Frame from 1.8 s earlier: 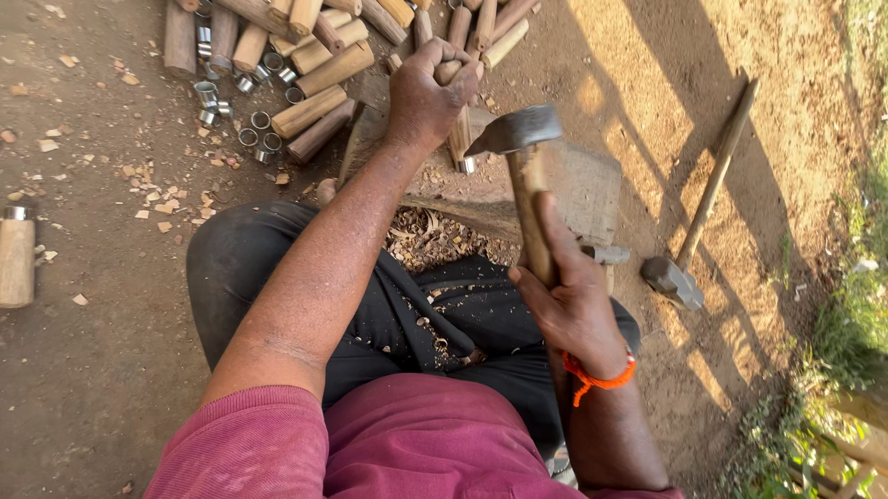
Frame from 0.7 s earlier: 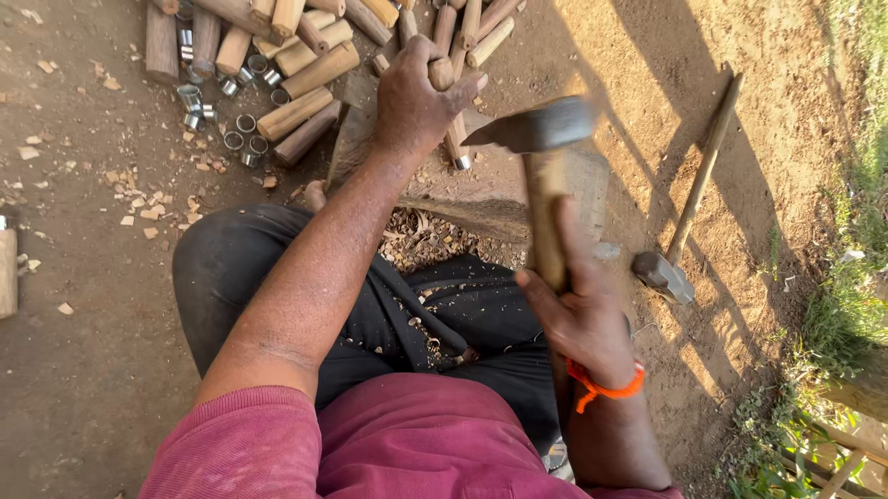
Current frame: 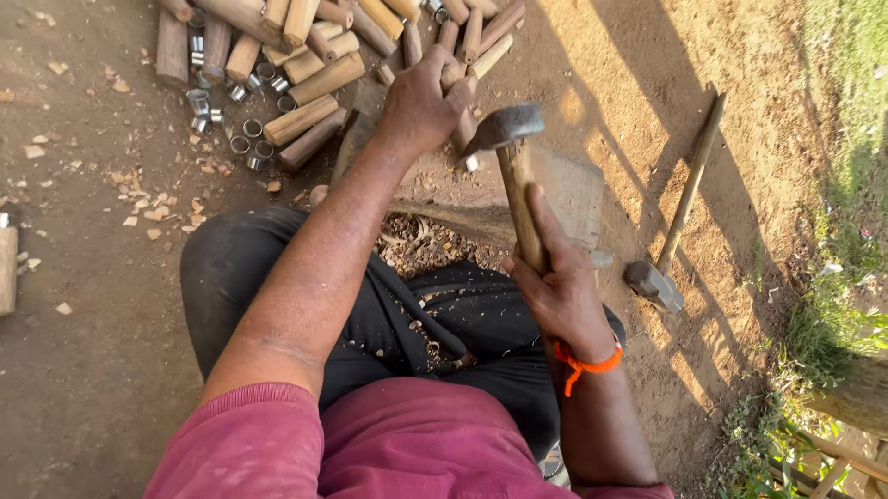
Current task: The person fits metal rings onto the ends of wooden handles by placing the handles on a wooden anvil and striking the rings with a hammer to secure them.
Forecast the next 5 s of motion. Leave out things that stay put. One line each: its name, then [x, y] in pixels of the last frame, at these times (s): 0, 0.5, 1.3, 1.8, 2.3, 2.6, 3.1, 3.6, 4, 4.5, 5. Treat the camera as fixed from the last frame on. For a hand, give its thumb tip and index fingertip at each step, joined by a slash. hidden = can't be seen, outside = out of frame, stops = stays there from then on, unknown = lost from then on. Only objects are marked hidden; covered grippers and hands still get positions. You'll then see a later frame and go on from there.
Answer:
long-handled adze hammer: [530, 243] [554, 250] [582, 245] stops
short-handled hammer: hidden hidden [588, 290] [588, 290] [588, 290] [588, 290] [631, 322] [667, 266] [530, 269] [532, 261] [515, 265]
brown wooden handle with metal ring: [461, 119] [463, 123] [459, 164] [498, 270] [451, 228] [428, 215] [437, 226] [442, 230] [446, 226] [452, 227] [442, 230]
left hand: [468, 84]/[454, 79] [477, 85]/[453, 78] [439, 174]/[446, 146] [499, 292]/[496, 264] [453, 218]/[466, 228] [422, 203]/[442, 217] [432, 212]/[449, 224] [453, 218]/[451, 221] [462, 218]/[452, 222] [461, 213]/[459, 219] [454, 211]/[454, 215]
right hand: [508, 267]/[541, 188] [521, 272]/[559, 199] [611, 294]/[619, 271] [605, 332]/[620, 314] [574, 326]/[583, 325] [600, 359]/[604, 356] [621, 333]/[622, 324] [619, 321]/[734, 260] [505, 298]/[534, 207] [509, 277]/[552, 197] [504, 294]/[510, 210]

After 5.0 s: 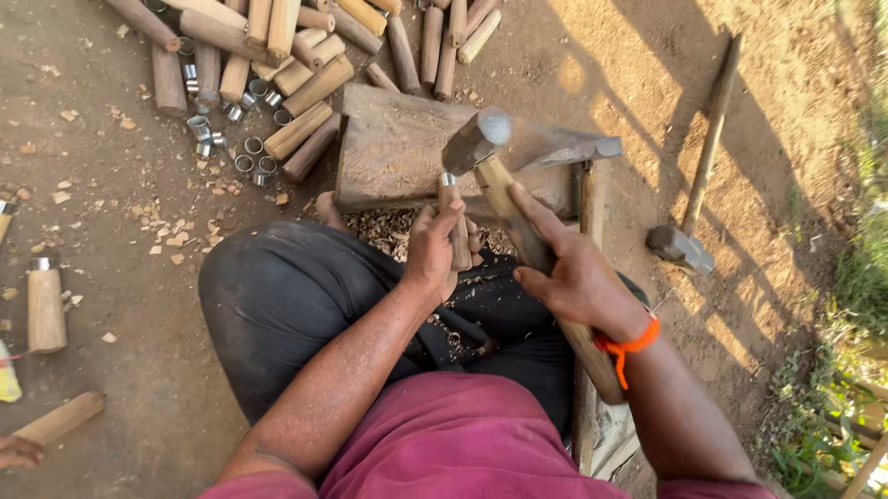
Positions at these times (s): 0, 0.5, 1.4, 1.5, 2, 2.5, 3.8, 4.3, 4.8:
short-handled hammer: [534, 249] [549, 242] [531, 248] [541, 240] [514, 251] [576, 263] [603, 233] [676, 221] [533, 245]
brown wooden handle with metal ring: [454, 223] [462, 221] [445, 226] [449, 220] [436, 225] [441, 183] [444, 140] [441, 211] [441, 215]
left hand: [463, 202]/[464, 206] [461, 203]/[464, 207] [437, 196]/[463, 202] [433, 198]/[463, 202] [420, 195]/[457, 195] [460, 189]/[451, 168] [457, 162]/[459, 140] [468, 203]/[461, 198] [466, 202]/[456, 200]
right hand: [524, 283]/[520, 196] [520, 263]/[550, 173] [513, 278]/[515, 188] [515, 265]/[536, 172] [508, 287]/[501, 197] [560, 310]/[599, 221] [572, 278]/[648, 190] [611, 296]/[761, 216] [517, 283]/[534, 197]

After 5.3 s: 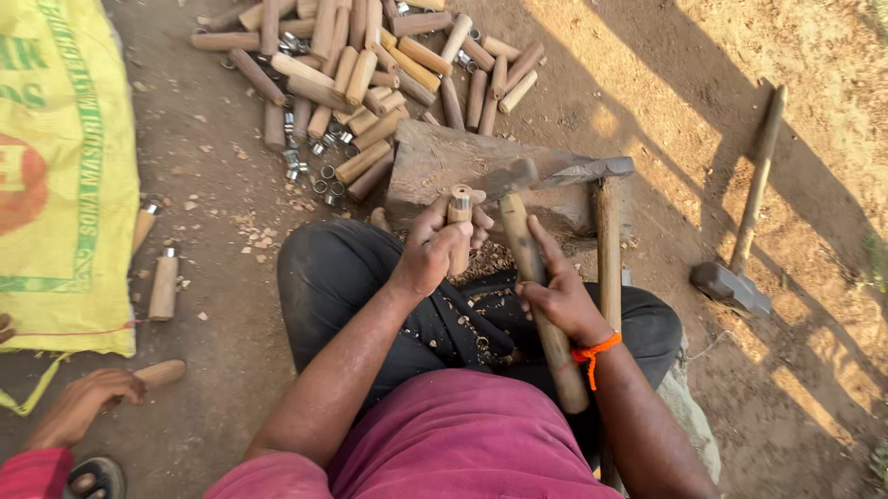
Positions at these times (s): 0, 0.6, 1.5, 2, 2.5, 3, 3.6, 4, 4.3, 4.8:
long-handled adze hammer: [610, 284] [610, 284] [610, 284] [610, 284] [605, 292] [635, 307] [626, 320] [620, 317] [619, 314] [626, 317]
short-handled hammer: [536, 284] [528, 348] [527, 336] stops
brown wooden handle with metal ring: [459, 230] [460, 239] [428, 259] [174, 281] stops
left hand: [466, 229]/[479, 201] [509, 275]/[498, 229] [436, 258]/[480, 210] [164, 220]/[69, 200] [245, 351]/[239, 328] [133, 298]/[146, 306] [95, 214]/[95, 202] [91, 191]/[72, 161] [309, 189]/[280, 125] [748, 423]/[756, 357]
right hand: [524, 290]/[532, 217] [508, 346]/[506, 293] [531, 320]/[542, 274] [562, 318]/[570, 275] [589, 297]/[617, 267] [617, 296]/[643, 263] [607, 300]/[631, 267] stops

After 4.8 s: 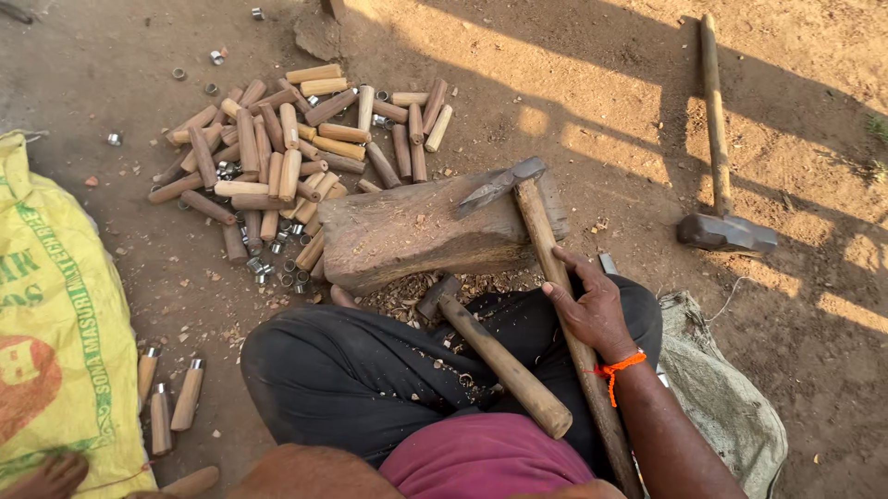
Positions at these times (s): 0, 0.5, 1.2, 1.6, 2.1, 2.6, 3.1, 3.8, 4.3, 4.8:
long-handled adze hammer: [566, 298] [560, 280] [521, 269] [521, 259] [522, 257] [529, 274] [506, 269] [522, 249] [534, 276] [556, 300]
pale wooden handle: [311, 251] [311, 251] [311, 251] [303, 225] [255, 220] [192, 280] [167, 300] [242, 256] [194, 329] [361, 209]
shiny metal ring: hidden hidden hidden hidden hidden hidden hidden hidden [226, 304] [318, 247]
left hand: [599, 376]/[606, 306] [607, 448]/[624, 356] [280, 255]/[279, 239] [292, 250]/[287, 239] [246, 250]/[253, 232] [165, 295]/[170, 252] [190, 264]/[176, 254] [261, 248]/[239, 246] [215, 302]/[199, 295] [381, 217]/[366, 191]
right hand: [542, 288]/[554, 252] [549, 278]/[563, 240] [548, 280]/[564, 249] [555, 272]/[571, 240] [550, 267]/[566, 231] [546, 263]/[566, 229] [531, 267]/[547, 231] [549, 267]/[568, 228] [541, 268]/[564, 229] [546, 278]/[566, 242]

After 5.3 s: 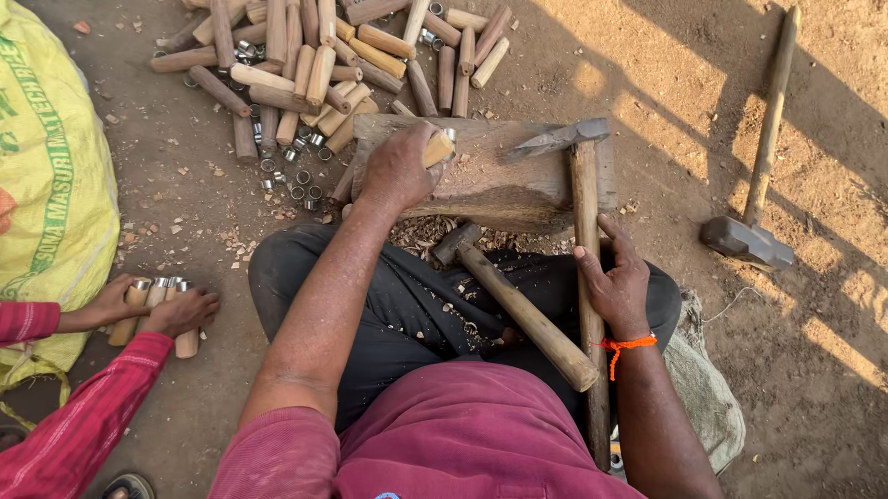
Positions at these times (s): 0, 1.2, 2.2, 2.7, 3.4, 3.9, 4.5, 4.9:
long-handled adze hammer: [588, 263] [587, 260] [612, 268] [617, 248] [616, 243] [613, 261] stops
pale wooden handle: [427, 154] [267, 95] [325, 113] [314, 86] [358, 94] [458, 184] [427, 159] [390, 109]
shiny metal ring: [448, 136] [288, 99] hidden hidden hidden hidden hidden hidden
shiny metal ring: hidden hidden [343, 106] [339, 69] [385, 85] [493, 182] [540, 254] [476, 208]
left hand: [443, 176]/[430, 139] [296, 113]/[262, 87] [352, 111]/[335, 104] [348, 73]/[324, 66] [380, 108]/[372, 79] [488, 195]/[489, 183] [414, 127]/[440, 124] [354, 70]/[387, 72]
right hand: [575, 248]/[604, 216] [581, 253]/[606, 220] [603, 270]/[632, 219] [609, 270]/[645, 221] [610, 262]/[643, 225] [587, 249]/[614, 210] [530, 267]/[544, 231] [475, 218]/[482, 187]

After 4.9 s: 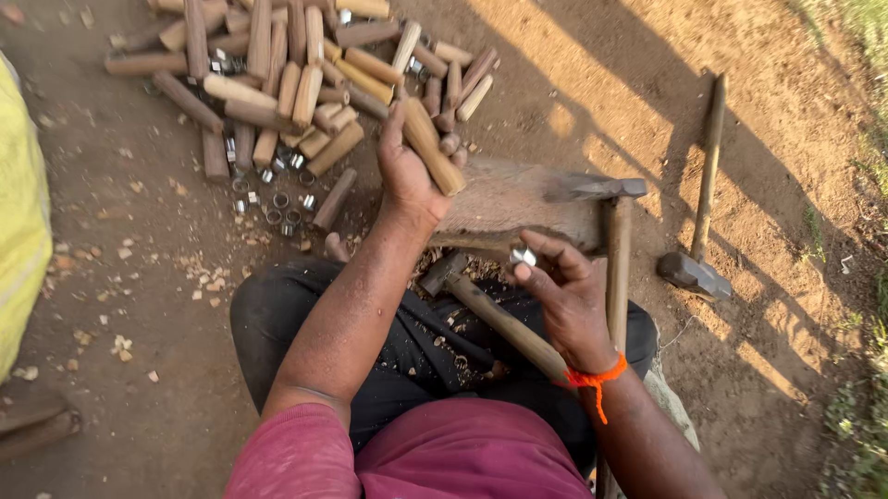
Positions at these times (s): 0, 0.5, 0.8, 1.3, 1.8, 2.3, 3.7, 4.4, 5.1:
long-handled adze hammer: [617, 305] [617, 305] [617, 305] [617, 305] [617, 305] [617, 305] [619, 320] [644, 315] [542, 275]
pale wooden handle: [431, 147] [452, 162] [463, 170] [460, 163] [464, 171] [466, 169] [446, 168] [397, 171] [400, 170]
shiny metal ring: [522, 258] [495, 223] [505, 224] [504, 223] [501, 214] [503, 212] hidden [586, 225] [586, 225]
left hand: [398, 101]/[431, 107] [427, 119]/[447, 123] [445, 135]/[460, 132] [433, 123]/[468, 110] [464, 120]/[475, 124] [459, 120]/[476, 117] [419, 114]/[448, 124] [387, 110]/[379, 116] [390, 118]/[384, 120]
right hand: [522, 270]/[527, 236] [495, 228]/[497, 198] [501, 226]/[498, 198] [507, 223]/[506, 198] [511, 217]/[504, 196] [509, 215]/[503, 198] [598, 228]/[599, 219] [627, 291]/[665, 241] [505, 285]/[521, 209]

